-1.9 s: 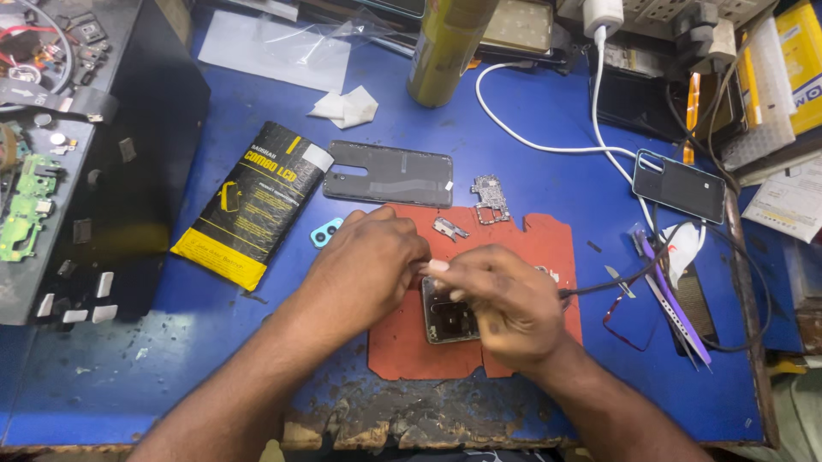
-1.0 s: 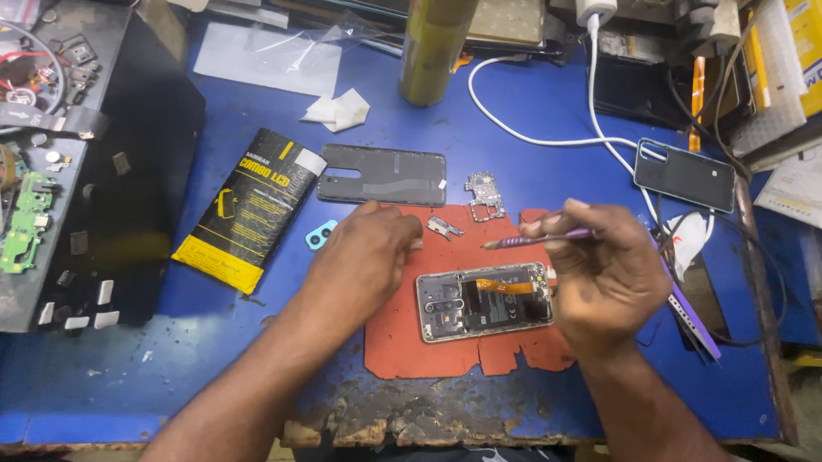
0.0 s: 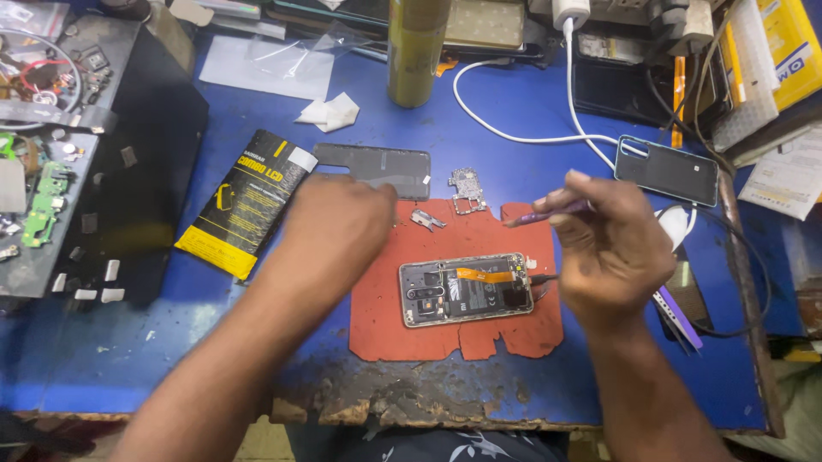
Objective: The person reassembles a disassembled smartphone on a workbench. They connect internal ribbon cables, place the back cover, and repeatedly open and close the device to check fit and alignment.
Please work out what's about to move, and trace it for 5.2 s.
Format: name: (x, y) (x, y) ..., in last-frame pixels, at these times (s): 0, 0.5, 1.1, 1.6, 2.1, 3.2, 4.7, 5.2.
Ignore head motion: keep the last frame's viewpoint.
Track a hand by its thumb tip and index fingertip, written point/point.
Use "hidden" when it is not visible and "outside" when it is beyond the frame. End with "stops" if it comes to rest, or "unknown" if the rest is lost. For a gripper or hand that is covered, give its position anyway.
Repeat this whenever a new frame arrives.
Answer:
purple screwdriver: (550, 213) (541, 210) (569, 189) stops
left hand: (375, 213)/(373, 209) (396, 305)/(394, 292) (423, 319)/(426, 279) (422, 324)/(425, 283) (423, 325)/(424, 284) (424, 324)/(426, 279) (452, 302)/(458, 273) (454, 297)/(451, 291)
right hand: (551, 205)/(569, 178) (528, 217)/(534, 194) (494, 346)/(463, 307) (457, 401)/(450, 320) (448, 411)/(450, 323) (466, 378)/(471, 298) (490, 338)/(495, 311) (493, 340)/(495, 315)

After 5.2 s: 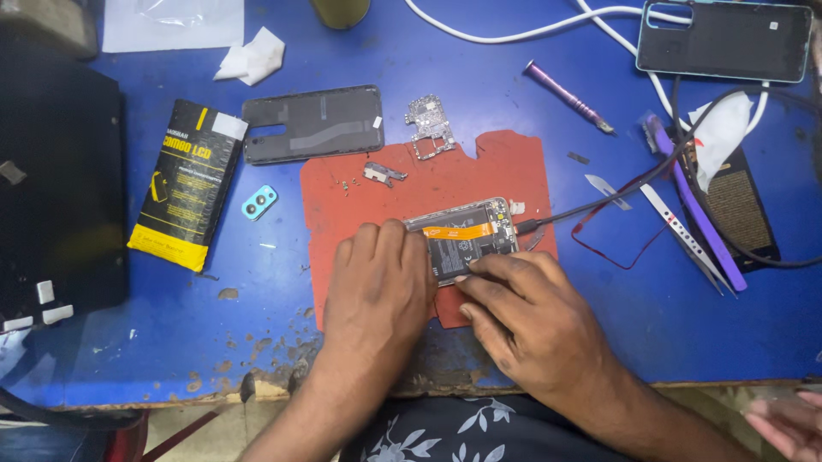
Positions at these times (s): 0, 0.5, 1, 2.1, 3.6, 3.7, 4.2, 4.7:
left hand: (422, 263)/(415, 258) (414, 256)/(406, 242) (435, 269)/(402, 241) (393, 265)/(383, 256) (414, 302)/(403, 226) (416, 303)/(401, 223) (415, 304)/(392, 214) (416, 305)/(391, 214)
right hand: (468, 310)/(466, 282) (464, 311)/(463, 254) (443, 311)/(450, 246) (461, 281)/(456, 253) (462, 293)/(434, 260) (461, 290)/(432, 260) stops

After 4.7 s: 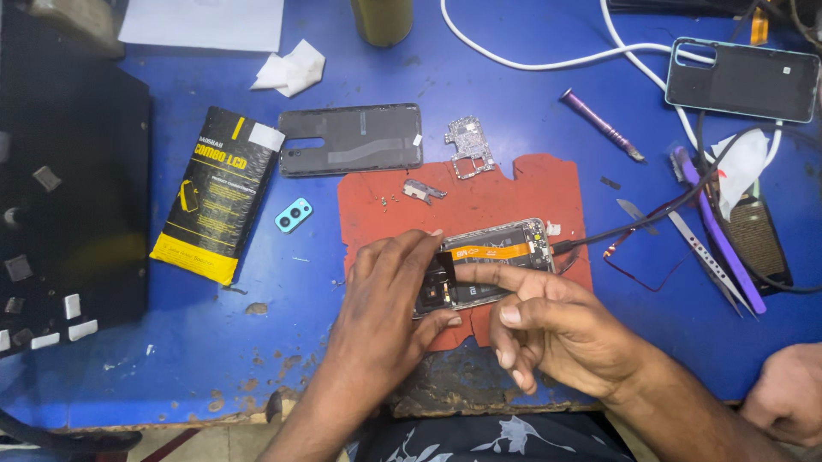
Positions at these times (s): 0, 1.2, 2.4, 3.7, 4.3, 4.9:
black motherboard cover: (435, 281) (428, 293) (393, 299) (441, 377) (453, 358) (455, 317)
left hand: (455, 323)/(436, 232) (397, 295)/(451, 256) (384, 309)/(409, 281) (430, 385)/(407, 380) (436, 360)/(428, 342) (427, 373)/(444, 326)
right hand: (508, 307)/(460, 277) (501, 320)/(453, 285) (513, 321)/(461, 290) (470, 389)/(465, 379) (480, 360)/(481, 348) (487, 347)/(483, 339)

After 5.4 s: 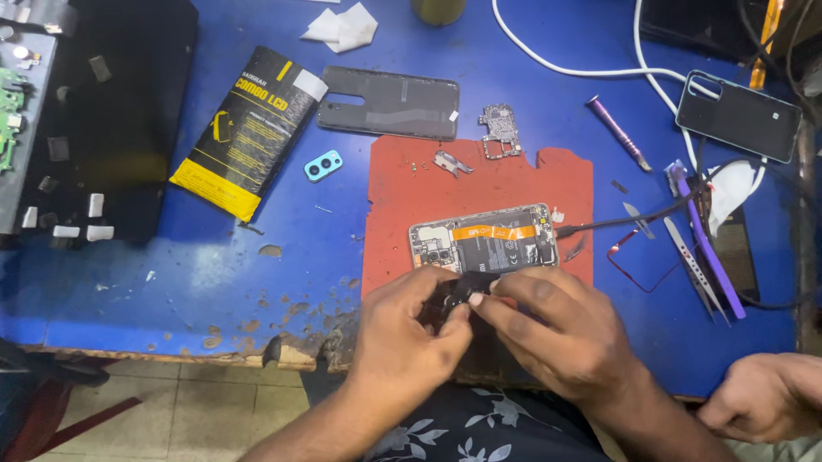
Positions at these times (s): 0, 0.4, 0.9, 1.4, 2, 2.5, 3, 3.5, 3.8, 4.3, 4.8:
black motherboard cover: (462, 295) (454, 300) (451, 314) (442, 317) (458, 308) (455, 312) stops
scalpel blade: (638, 219) (638, 219) (638, 219) (628, 221) (550, 263) (480, 301) (471, 302) (467, 303) (468, 302) (468, 305) (466, 309)
left hand: (463, 310)/(459, 288) (458, 314)/(452, 299) (452, 322)/(452, 299) (440, 323)/(440, 315) (453, 317)/(463, 274) (451, 324)/(459, 268) (446, 322)/(458, 263) (446, 323)/(457, 267) (444, 328)/(457, 271) (445, 323)/(456, 265) (448, 327)/(461, 269)
right hand: (493, 319)/(483, 298) (501, 328)/(481, 303) (482, 342)/(475, 313) (640, 233)/(651, 225) (657, 270)/(658, 250) (517, 327)/(495, 306) (504, 319)/(487, 305) (499, 318)/(485, 306) (499, 315)/(486, 304) (498, 317)/(486, 308) (502, 314)/(482, 300)

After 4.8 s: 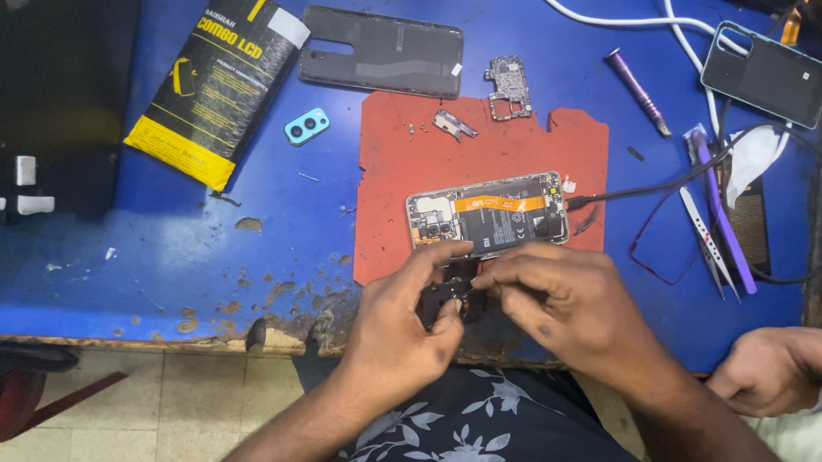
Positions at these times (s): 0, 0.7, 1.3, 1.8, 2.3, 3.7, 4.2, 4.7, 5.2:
black motherboard cover: (452, 294) (454, 292) (387, 151) hidden hidden (391, 60) stops
left hand: (449, 307)/(464, 245) (449, 305)/(458, 245) (382, 169)/(367, 103) (378, 45)/outside (392, 91)/(418, 23) (387, 260)/(399, 205) (397, 267)/(416, 220) (400, 276)/(421, 222) (401, 275)/(422, 223)
right hand: (507, 292)/(486, 278) (504, 285)/(485, 275) (558, 300)/(556, 283) (490, 334)/(487, 300) (497, 333)/(487, 313) (474, 200)/(473, 189) (466, 239)/(448, 215) stops

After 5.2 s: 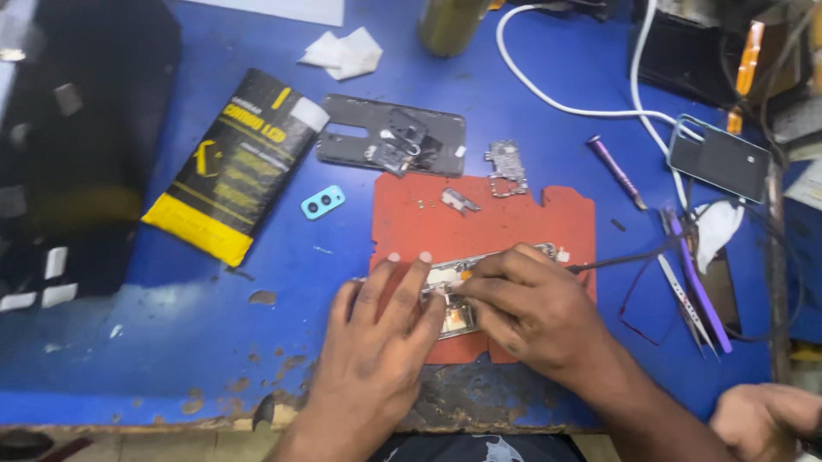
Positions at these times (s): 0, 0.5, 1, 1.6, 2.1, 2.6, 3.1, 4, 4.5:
opened smartphone: (488, 291) (484, 293) (492, 291) (495, 289) (489, 293) (475, 307) (477, 306) (497, 260) (490, 284)
black charging cable: (638, 257) (638, 257) (638, 257) (638, 257) (638, 257) (650, 278) (687, 269) stops
left hand: (412, 345)/(433, 295) (404, 342)/(423, 294) (409, 334)/(424, 289) (448, 344)/(434, 263) (444, 351)/(436, 288) (420, 357)/(423, 294) (434, 357)/(436, 286) (501, 291)/(478, 227) (470, 290)/(456, 257)
right hand: (477, 304)/(462, 285) (479, 319)/(453, 292) (581, 316)/(575, 302) (564, 335)/(556, 322) (582, 321)/(582, 310) (555, 316)/(553, 300) (527, 351)/(532, 311) (550, 299)/(540, 282) (536, 323)/(544, 269)

